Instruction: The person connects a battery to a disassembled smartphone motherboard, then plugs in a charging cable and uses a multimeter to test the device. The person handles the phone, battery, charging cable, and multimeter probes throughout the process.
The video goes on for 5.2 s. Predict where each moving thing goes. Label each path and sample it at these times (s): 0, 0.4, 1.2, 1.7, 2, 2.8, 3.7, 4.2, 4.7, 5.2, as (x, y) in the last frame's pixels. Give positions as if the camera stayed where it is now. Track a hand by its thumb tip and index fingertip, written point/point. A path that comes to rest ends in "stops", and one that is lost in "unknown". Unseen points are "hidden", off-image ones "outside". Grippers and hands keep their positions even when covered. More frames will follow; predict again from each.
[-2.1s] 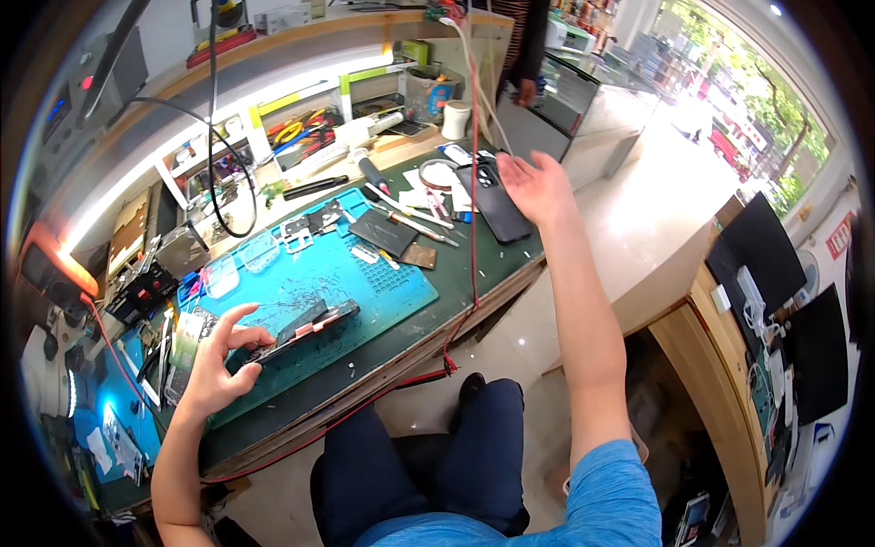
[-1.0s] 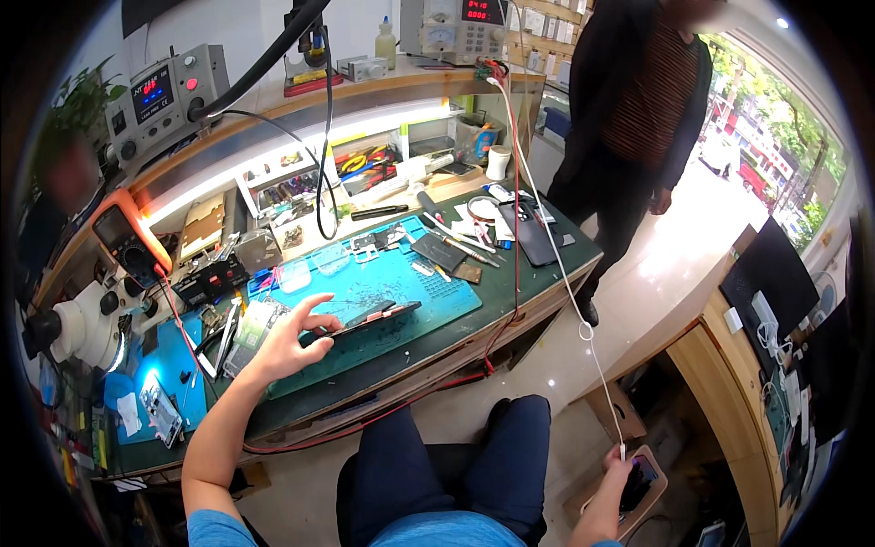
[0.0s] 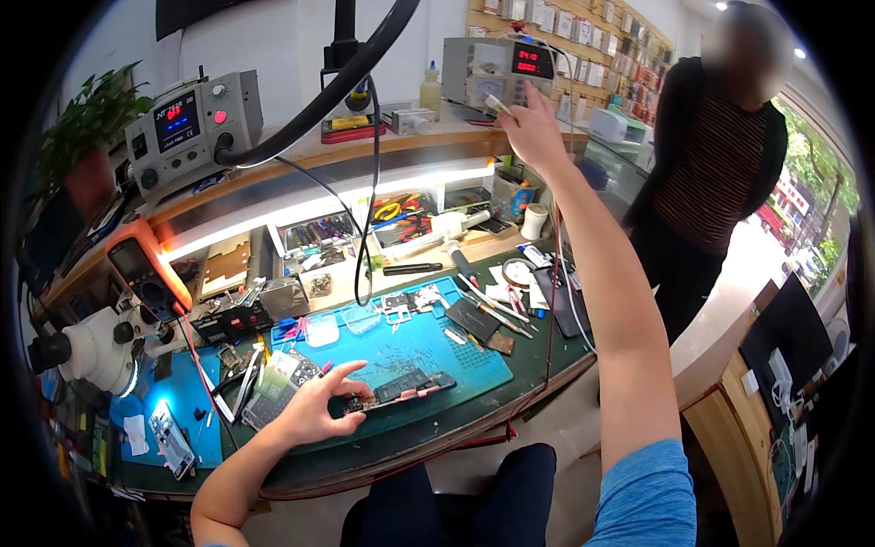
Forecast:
disassembled smartphone with battery: (401, 392) (400, 392) (398, 393) (401, 393) (394, 392) (375, 396) (380, 399) stops
white multi-head charging cable: (573, 301) (572, 308) (567, 310) (583, 330) (576, 338) (566, 360) (564, 360) (573, 359) (571, 362) (564, 364)
left hand: (357, 422)/(364, 363) (354, 425)/(359, 365) (354, 423)/(362, 365) (354, 424)/(362, 365) (351, 422)/(353, 361) (343, 424)/(330, 363) (345, 429)/(336, 364) stops
right hand: (498, 116)/(502, 117) (533, 106)/(519, 118) (523, 105)/(515, 116) (513, 225)/(507, 220) (483, 356)/(477, 348) (460, 379)/(460, 373) (463, 383)/(455, 375) (473, 378)/(467, 368) (470, 364)/(464, 355) (464, 381)/(458, 376)

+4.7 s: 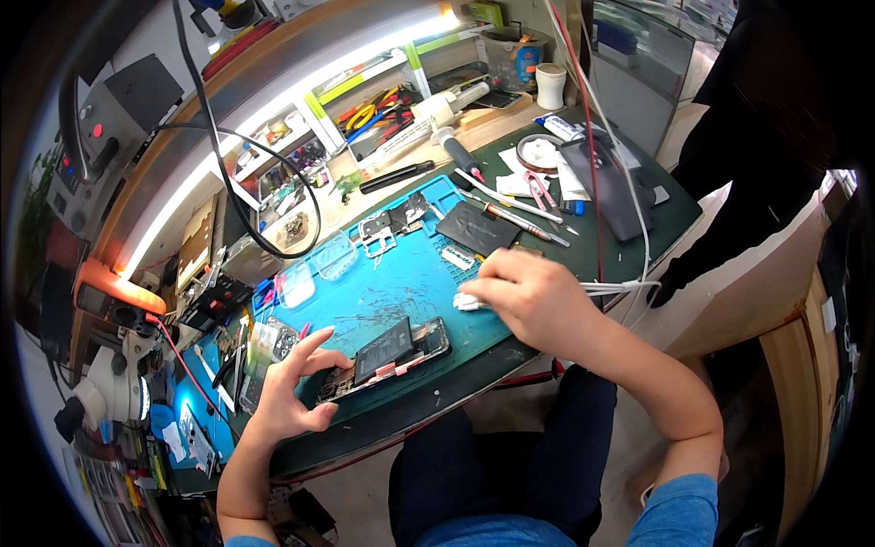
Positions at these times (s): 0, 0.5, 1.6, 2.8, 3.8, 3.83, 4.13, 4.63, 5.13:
left hand: (338, 410)/(328, 328) (336, 410)/(324, 328) (345, 405)/(337, 327) (350, 395)/(343, 321) (346, 399)/(343, 320) (346, 399)/(343, 320) (350, 401)/(344, 323) (357, 408)/(352, 330) (353, 410)/(345, 327)
right hand: (486, 299)/(474, 289) (478, 325)/(468, 321) (517, 354)/(497, 343) (579, 418)/(573, 406) stops

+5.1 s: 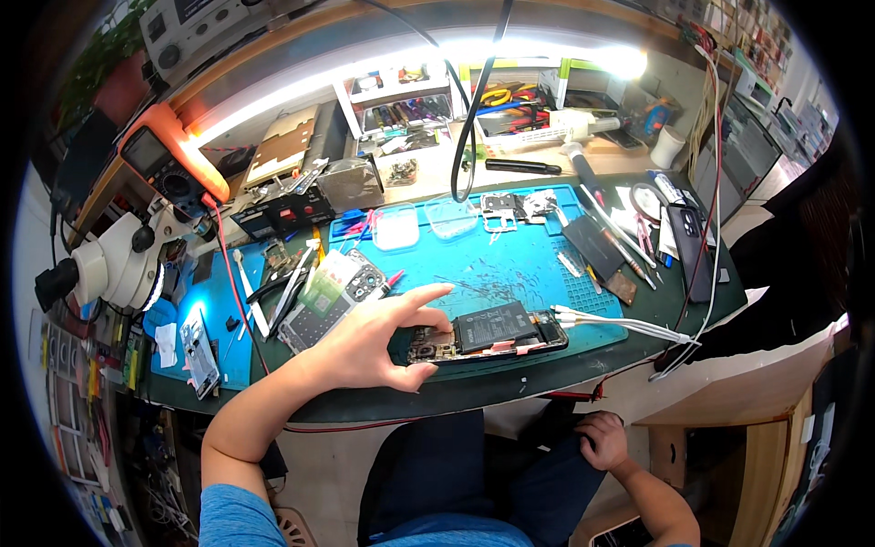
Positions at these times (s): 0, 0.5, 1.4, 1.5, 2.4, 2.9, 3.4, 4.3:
disassembled smartphone with battery: (489, 332) (489, 335) (484, 318) stops
left hand: (422, 374)/(449, 288) (418, 376)/(451, 292) (431, 355)/(430, 264) (429, 351)/(430, 263) (416, 336)/(441, 270) (419, 338)/(445, 271) (419, 337)/(444, 268) (429, 338)/(444, 272)
right hand: (583, 442)/(579, 431) (584, 441)/(579, 429) (583, 439)/(579, 426) (582, 440)/(579, 427) (569, 452)/(565, 439) (572, 456)/(569, 443) stops

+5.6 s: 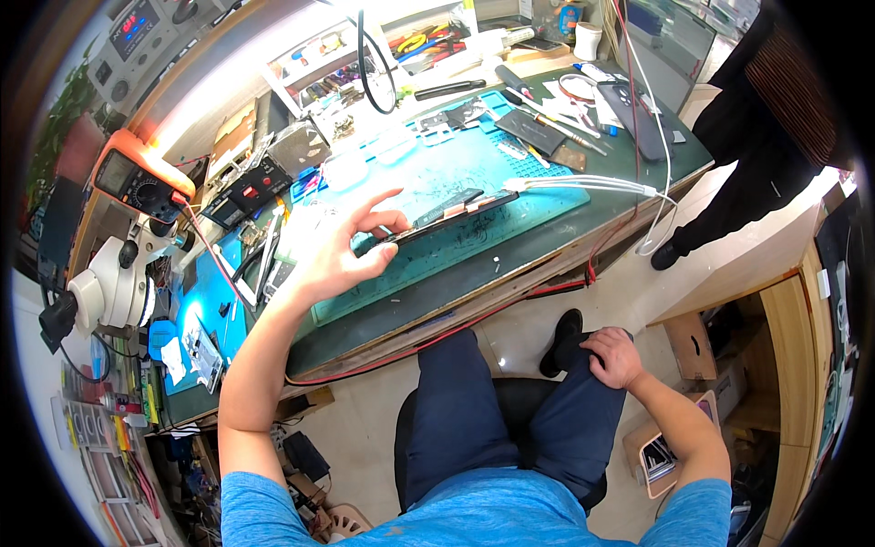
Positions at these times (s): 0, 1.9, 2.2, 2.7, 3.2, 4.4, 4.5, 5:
left hand: (389, 254)/(400, 191) (392, 251)/(399, 194) (395, 251)/(400, 194) (392, 252)/(400, 194) (389, 255)/(401, 195) (414, 283)/(419, 201) (413, 283)/(419, 202) (409, 280)/(415, 233)

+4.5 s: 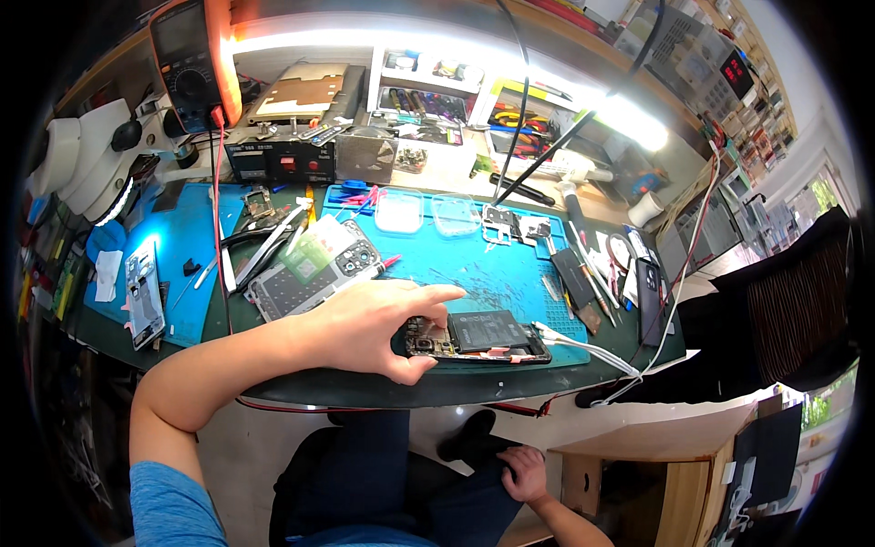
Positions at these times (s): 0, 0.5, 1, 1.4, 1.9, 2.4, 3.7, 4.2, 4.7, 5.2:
disassembled smartphone with battery: (479, 336) (478, 333) (480, 329) (471, 315) (468, 314) hidden (469, 314) stops
left hand: (416, 365)/(461, 294) (413, 360)/(438, 318) (408, 342)/(452, 281) (406, 330)/(442, 269) (400, 325)/(440, 272) unknown

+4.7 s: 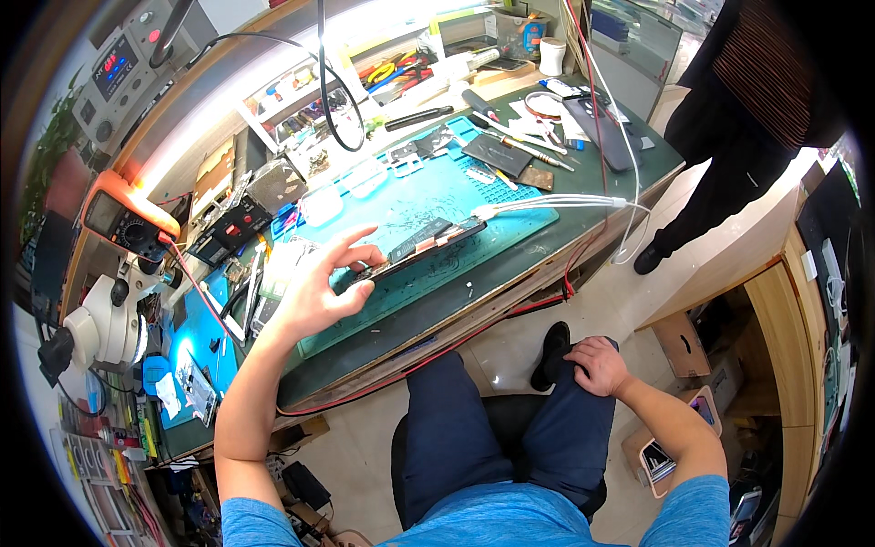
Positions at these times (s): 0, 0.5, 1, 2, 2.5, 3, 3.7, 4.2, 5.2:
disassembled smartphone with battery: (417, 246) (417, 246) (417, 246) (412, 244) (415, 246) (428, 265) stops
left hand: (366, 290)/(372, 228) (367, 290)/(373, 229) (366, 291)/(373, 229) (365, 282)/(368, 226) (369, 288)/(370, 228) (380, 319)/(380, 236) (386, 316)/(385, 237) (389, 318)/(385, 237) (400, 312)/(391, 235)
right hand: (579, 371)/(568, 359) (578, 371)/(568, 359) (578, 370)/(569, 359) (578, 371)/(569, 359) (579, 371)/(570, 359) (580, 370)/(570, 359) (582, 371)/(572, 358) (570, 257)/(565, 241) (570, 183)/(549, 160)

